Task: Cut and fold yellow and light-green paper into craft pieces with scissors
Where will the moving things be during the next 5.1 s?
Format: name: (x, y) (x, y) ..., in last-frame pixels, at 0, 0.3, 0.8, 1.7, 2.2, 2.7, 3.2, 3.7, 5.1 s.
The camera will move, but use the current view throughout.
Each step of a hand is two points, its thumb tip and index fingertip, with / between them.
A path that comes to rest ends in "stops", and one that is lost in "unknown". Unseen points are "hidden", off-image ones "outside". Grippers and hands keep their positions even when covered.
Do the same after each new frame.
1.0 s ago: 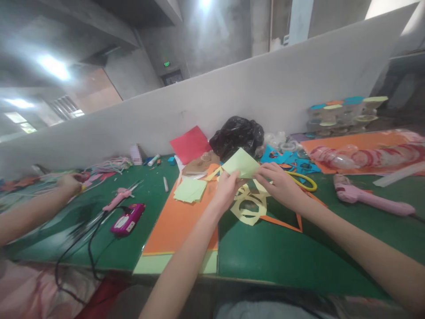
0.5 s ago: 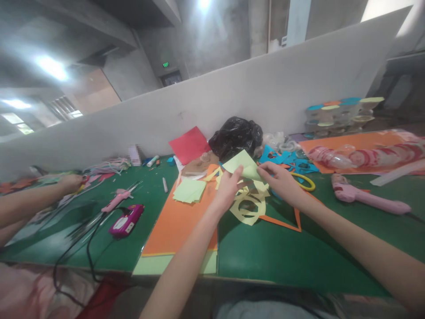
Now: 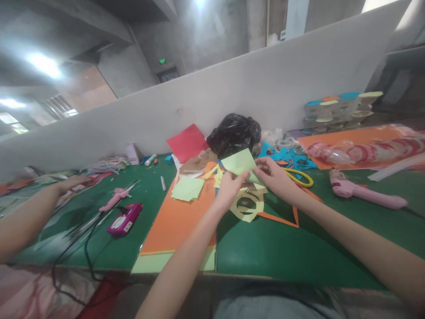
light-green paper sheet: (240, 162) (240, 163) (241, 163) (234, 162) (235, 162) (235, 162) (235, 162) (235, 162) (253, 161)
left hand: (251, 171)/(250, 168) (250, 170)/(248, 169) (250, 170)/(247, 172) (241, 167)/(239, 171) (241, 167)/(238, 170) (241, 167)/(239, 167) (232, 160)/(231, 169) (229, 159)/(230, 168) (251, 169)/(249, 179)
right hand: (252, 168)/(254, 167) (248, 170)/(254, 176) (250, 168)/(257, 178) (246, 175)/(254, 188) (246, 178)/(252, 189) (245, 181)/(251, 191) (245, 178)/(250, 190) (245, 178)/(250, 190) (245, 177)/(246, 181)

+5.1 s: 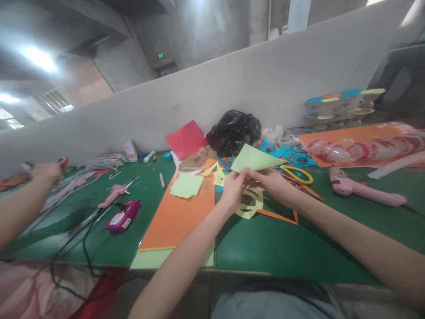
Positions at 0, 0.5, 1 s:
light-green paper sheet: (253, 159) (253, 159) (243, 157)
left hand: (250, 166)/(248, 176) (250, 165)/(246, 176) (240, 164)/(235, 172)
right hand: (245, 174)/(246, 178) (245, 173)/(248, 173) (256, 163)/(262, 169)

